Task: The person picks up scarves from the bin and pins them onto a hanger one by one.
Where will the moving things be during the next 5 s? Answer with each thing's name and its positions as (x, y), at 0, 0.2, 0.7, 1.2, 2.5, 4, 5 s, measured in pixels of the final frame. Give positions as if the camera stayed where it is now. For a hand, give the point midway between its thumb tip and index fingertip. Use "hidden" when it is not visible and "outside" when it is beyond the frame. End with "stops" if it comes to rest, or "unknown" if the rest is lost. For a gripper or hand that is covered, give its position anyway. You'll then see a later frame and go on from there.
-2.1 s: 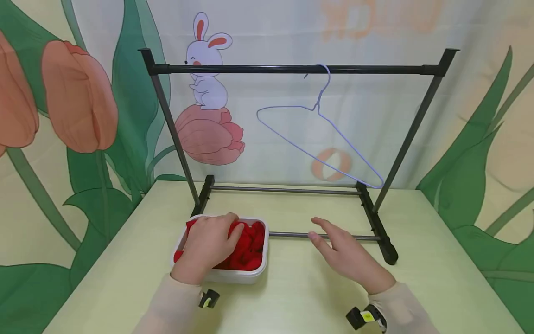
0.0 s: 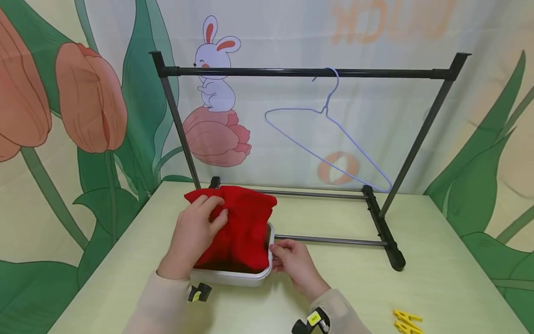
red fringed scarf: (238, 225) (238, 214) (233, 210) (238, 211) (236, 213) (302, 203) (290, 219)
light blue wire hanger: (327, 132) (327, 132) (327, 132) (327, 132) (338, 127) (310, 141) (313, 153)
left hand: (229, 206) (224, 191) (225, 177) (232, 179) (230, 181) (304, 164) (266, 214)
right hand: (270, 241) (270, 241) (297, 228) (373, 173) (379, 171) (351, 208) (357, 209)

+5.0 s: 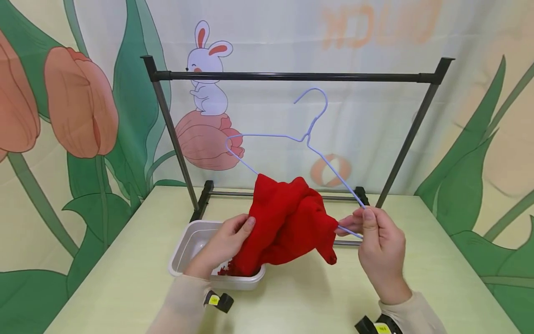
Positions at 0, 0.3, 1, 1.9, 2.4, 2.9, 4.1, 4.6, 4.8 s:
red fringed scarf: (284, 221) (283, 223) (268, 214) (265, 225) (265, 236) (275, 235) (263, 220) (263, 220) (265, 216)
light blue wire hanger: (305, 156) (304, 159) (299, 161) (290, 170) (287, 171) (282, 171) stops
left hand: (259, 216) (261, 220) (237, 161) (228, 169) (291, 215) (295, 196) (295, 252) (284, 241) (281, 229)
right hand: (349, 210) (349, 212) (346, 216) (342, 220) (341, 219) (338, 221) (339, 218) stops

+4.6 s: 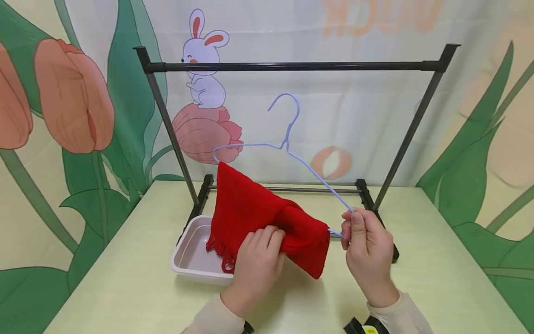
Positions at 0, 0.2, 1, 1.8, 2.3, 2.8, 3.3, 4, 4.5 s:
red fringed scarf: (263, 215) (265, 211) (266, 221) (279, 256) (278, 261) (280, 242) (278, 240) (273, 238) (277, 240)
light blue wire hanger: (284, 163) (282, 161) (284, 158) (273, 163) (270, 168) (284, 164) (287, 163) (282, 167) (286, 168)
left hand: (284, 236) (281, 224) (306, 262) (301, 214) (309, 219) (224, 179) (220, 172) (222, 168) (211, 167)
right hand: (340, 212) (337, 210) (337, 206) (333, 208) (335, 208) (345, 208) (348, 208) (347, 211) (352, 208)

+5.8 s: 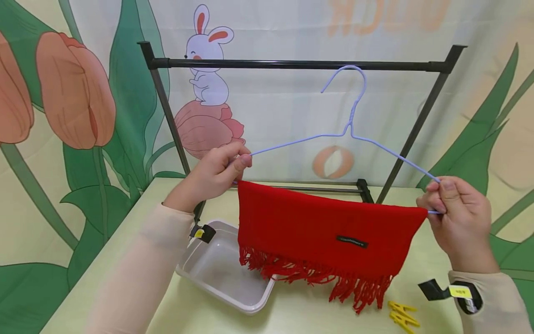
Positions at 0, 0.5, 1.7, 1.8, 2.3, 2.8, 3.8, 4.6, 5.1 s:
red fringed scarf: (327, 237) (328, 239) (323, 243) (323, 243) (322, 244) (317, 246) (304, 250) (311, 247) (314, 243)
light blue wire hanger: (346, 150) (348, 161) (345, 170) (345, 169) (343, 169) (345, 170) (345, 171) (344, 171) (337, 171)
yellow clothespin: (404, 320) (404, 320) (411, 311) (412, 307) (394, 259) (305, 197) (253, 203) (250, 201) (249, 197)
white plastic bin: (227, 266) (240, 269) stops
left hand: (251, 165) (260, 174) (259, 183) (260, 183) (258, 183) (259, 185) (260, 186) (256, 185) (253, 183)
right hand: (420, 183) (428, 189) (408, 301) (411, 295) (394, 245) (310, 191) (257, 189) (303, 195) (402, 255)

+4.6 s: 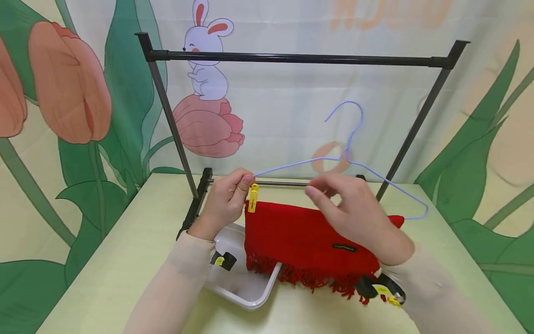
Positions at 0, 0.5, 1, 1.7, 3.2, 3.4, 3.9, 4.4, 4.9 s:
yellow clothespin: (392, 301) (392, 301) (404, 300) (407, 278) (401, 210) (399, 212) (396, 213) (403, 215) (408, 217)
right hand: (304, 192) (401, 251) (397, 286) (402, 263) (393, 198) (391, 200) (391, 203) (390, 191) (387, 194)

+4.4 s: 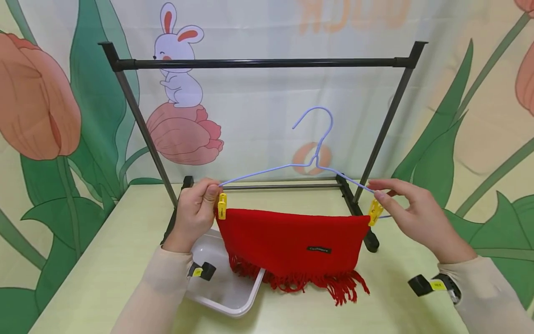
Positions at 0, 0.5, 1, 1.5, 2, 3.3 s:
red fringed scarf: (293, 248) (296, 248) (306, 240) (319, 243) (320, 224) (281, 177)
light blue wire hanger: (313, 174) (313, 174) (328, 168) (343, 169) (342, 145) (280, 108)
yellow clothespin: (222, 206) (221, 203) (237, 184) (253, 182) (254, 158) (232, 119)
yellow clothespin: (375, 212) (378, 213) (392, 213) (415, 222) (414, 205) (330, 156)
left hand: (226, 190) (224, 187) (166, 155) (171, 160) stops
right hand: (364, 188) (361, 191) (378, 190) (401, 195) (401, 176) (321, 131)

